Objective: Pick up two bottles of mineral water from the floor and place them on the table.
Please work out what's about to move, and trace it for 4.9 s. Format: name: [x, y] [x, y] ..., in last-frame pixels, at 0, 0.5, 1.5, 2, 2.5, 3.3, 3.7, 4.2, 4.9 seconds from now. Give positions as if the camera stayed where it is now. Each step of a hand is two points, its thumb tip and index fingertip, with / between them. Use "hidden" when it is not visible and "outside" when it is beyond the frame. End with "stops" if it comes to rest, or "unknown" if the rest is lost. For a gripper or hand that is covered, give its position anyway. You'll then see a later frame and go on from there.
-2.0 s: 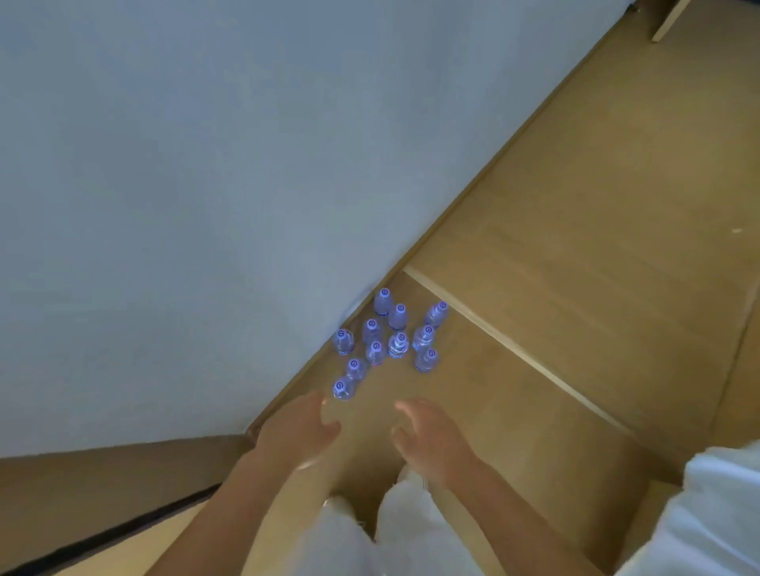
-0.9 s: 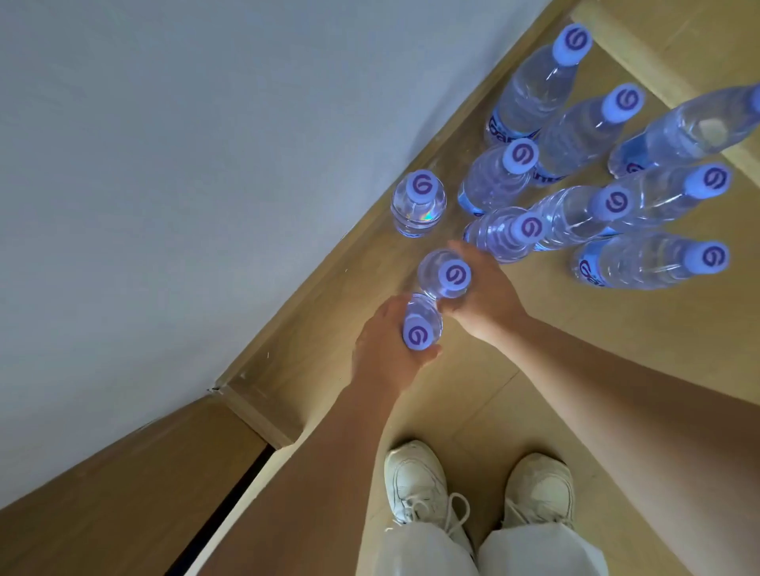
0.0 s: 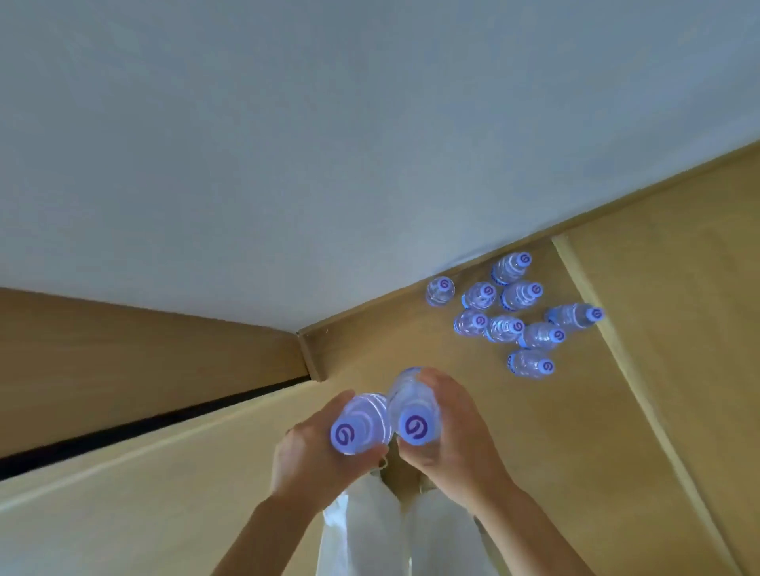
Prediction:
clear water bottle with purple cap: [360, 425] outside hidden hidden hidden hidden hidden hidden hidden
clear water bottle with purple cap: [413, 407] outside hidden hidden hidden hidden hidden hidden hidden
left hand: [385, 449]/[371, 397] outside unknown
right hand: [400, 435]/[398, 399] outside unknown

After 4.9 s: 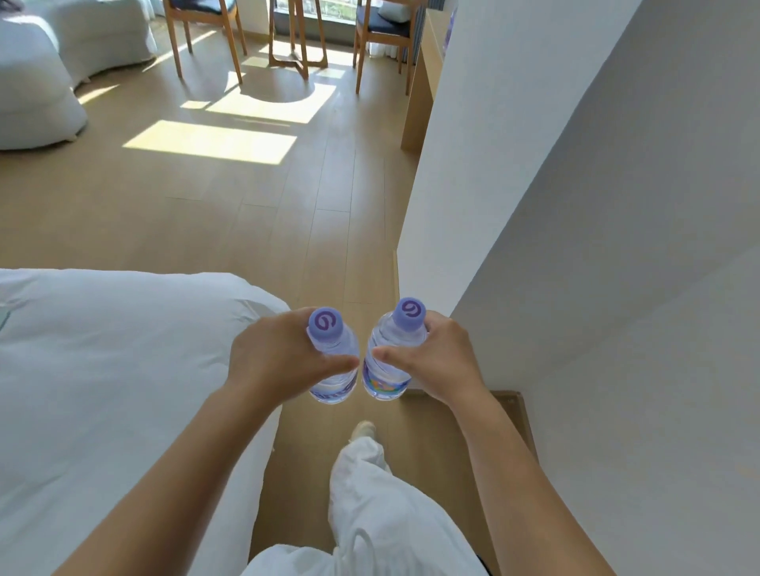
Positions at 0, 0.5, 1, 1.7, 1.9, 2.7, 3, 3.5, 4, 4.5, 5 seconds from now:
clear water bottle with purple cap: [331, 355] [347, 177] [350, 101] [371, 38] [390, 29] [457, 21] [463, 30] [464, 33] [464, 33] hidden hidden
clear water bottle with purple cap: [394, 349] [388, 177] [381, 108] [391, 47] [409, 36] [459, 31] [465, 34] [471, 37] [472, 37] hidden hidden
left hand: [362, 356]/[333, 336] [364, 176]/[346, 167] [361, 99]/[348, 94] [378, 36]/[369, 32] [397, 28]/[391, 23] [463, 19]/[456, 13] [471, 22]/[468, 25] [453, 46]/[450, 46] [449, 52]/[459, 60] [395, 75]/[406, 87] [345, 102]/[357, 118]
right hand: [374, 348]/[389, 332] [376, 175]/[387, 171] [371, 105]/[381, 101] [384, 44]/[396, 43] [403, 34]/[412, 34] [456, 28]/[461, 31] [462, 30]/[469, 35] [470, 31]/[479, 34] [451, 47]/[459, 56] [379, 77]/[386, 93] [321, 109]/[324, 127]

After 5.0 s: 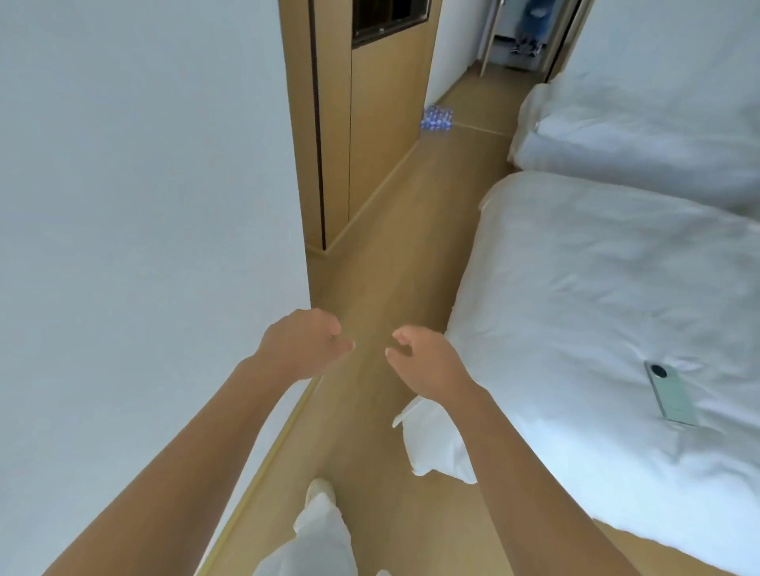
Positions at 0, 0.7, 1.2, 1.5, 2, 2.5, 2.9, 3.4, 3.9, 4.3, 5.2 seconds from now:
left hand: [350, 333]/[336, 331] [393, 206]/[380, 210] [432, 161]/[423, 163] [450, 135]/[441, 137] [449, 113]/[442, 117] [449, 93]/[443, 96] [462, 82]/[456, 85] [471, 72]/[465, 75] [471, 56]/[467, 60] [472, 53]/[467, 57] [467, 51]/[463, 50]
right hand: [388, 344]/[391, 328] [421, 215]/[425, 215] [445, 172]/[448, 173] [461, 147]/[464, 148] [465, 121]/[467, 126] [459, 101]/[462, 103] [474, 89]/[476, 91] [481, 78]/[483, 80] [481, 62]/[483, 65] [483, 58]/[483, 61] [478, 53]/[478, 57]

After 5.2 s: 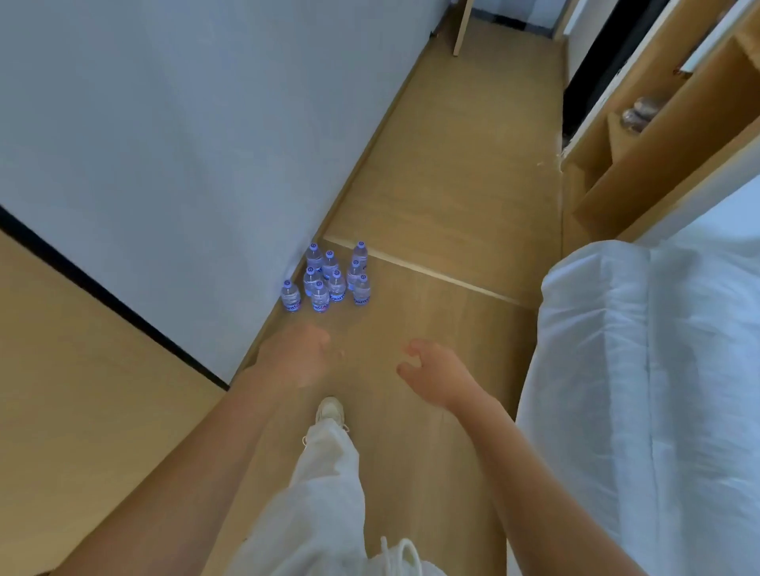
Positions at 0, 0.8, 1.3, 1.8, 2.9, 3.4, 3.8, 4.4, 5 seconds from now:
clear water bottle with purple cap: [319, 297] [319, 297] [319, 296] [321, 298] [233, 402] outside hidden hidden hidden
clear water bottle with purple cap: [361, 289] [361, 289] [363, 289] [357, 290] [267, 342] outside hidden hidden hidden
left hand: [335, 347]/[311, 355] [318, 270]/[308, 278] [330, 299]/[312, 296] [330, 299]/[314, 294] [266, 378]/[215, 389] unknown
right hand: [398, 362]/[402, 349] [370, 284]/[373, 286] [354, 289]/[366, 276] [349, 291]/[352, 281] [279, 350]/[247, 339] outside unknown

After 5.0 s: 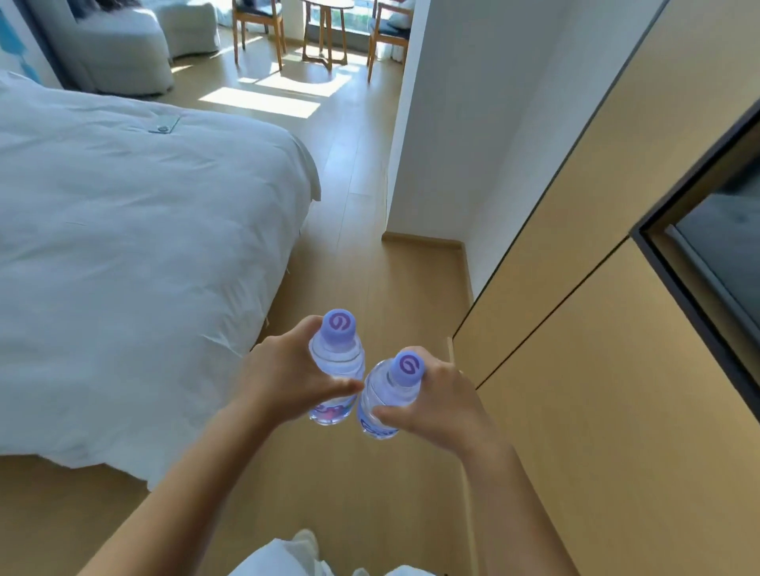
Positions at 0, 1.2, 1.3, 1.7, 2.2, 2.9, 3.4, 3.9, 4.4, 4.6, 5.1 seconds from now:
clear water bottle with purple cap: [335, 367] [362, 149] [357, 138] [341, 100] [345, 73] [351, 41] [350, 19] [367, 7] [388, 1] outside outside
clear water bottle with purple cap: [389, 394] [400, 139] [392, 129] [365, 86] [367, 56] [366, 31] [361, 11] outside outside outside outside
left hand: [357, 383]/[339, 339] [379, 126]/[368, 118] [372, 114]/[363, 108] [352, 80]/[345, 71] [355, 54]/[348, 47] [357, 24]/[353, 20] [352, 4]/[351, 1] outside outside outside outside
right hand: [376, 412]/[394, 375] [396, 143]/[399, 132] [387, 133]/[390, 123] [359, 90]/[365, 80] [363, 61]/[368, 51] [362, 33]/[366, 25] [356, 13]/[363, 7] outside outside outside outside

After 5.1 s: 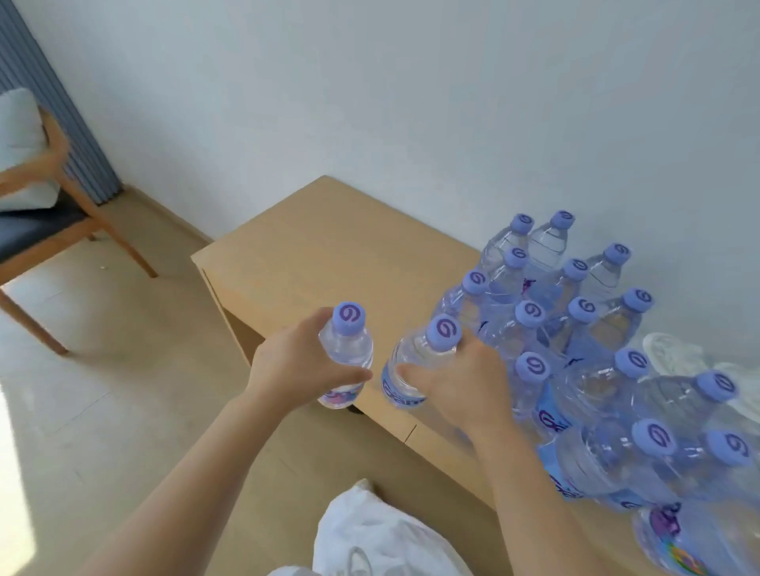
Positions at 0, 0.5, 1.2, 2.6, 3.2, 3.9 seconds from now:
clear water bottle with purple cap: [344, 355] [385, 255] [433, 267] [458, 347] hidden hidden
clear water bottle with purple cap: [418, 361] [438, 224] [458, 232] hidden hidden hidden
left hand: [365, 371]/[348, 331] [403, 260]/[394, 231] [426, 280]/[439, 252] outside outside unknown
right hand: [397, 361]/[431, 347] [420, 216]/[447, 210] [441, 237]/[461, 240] outside outside unknown

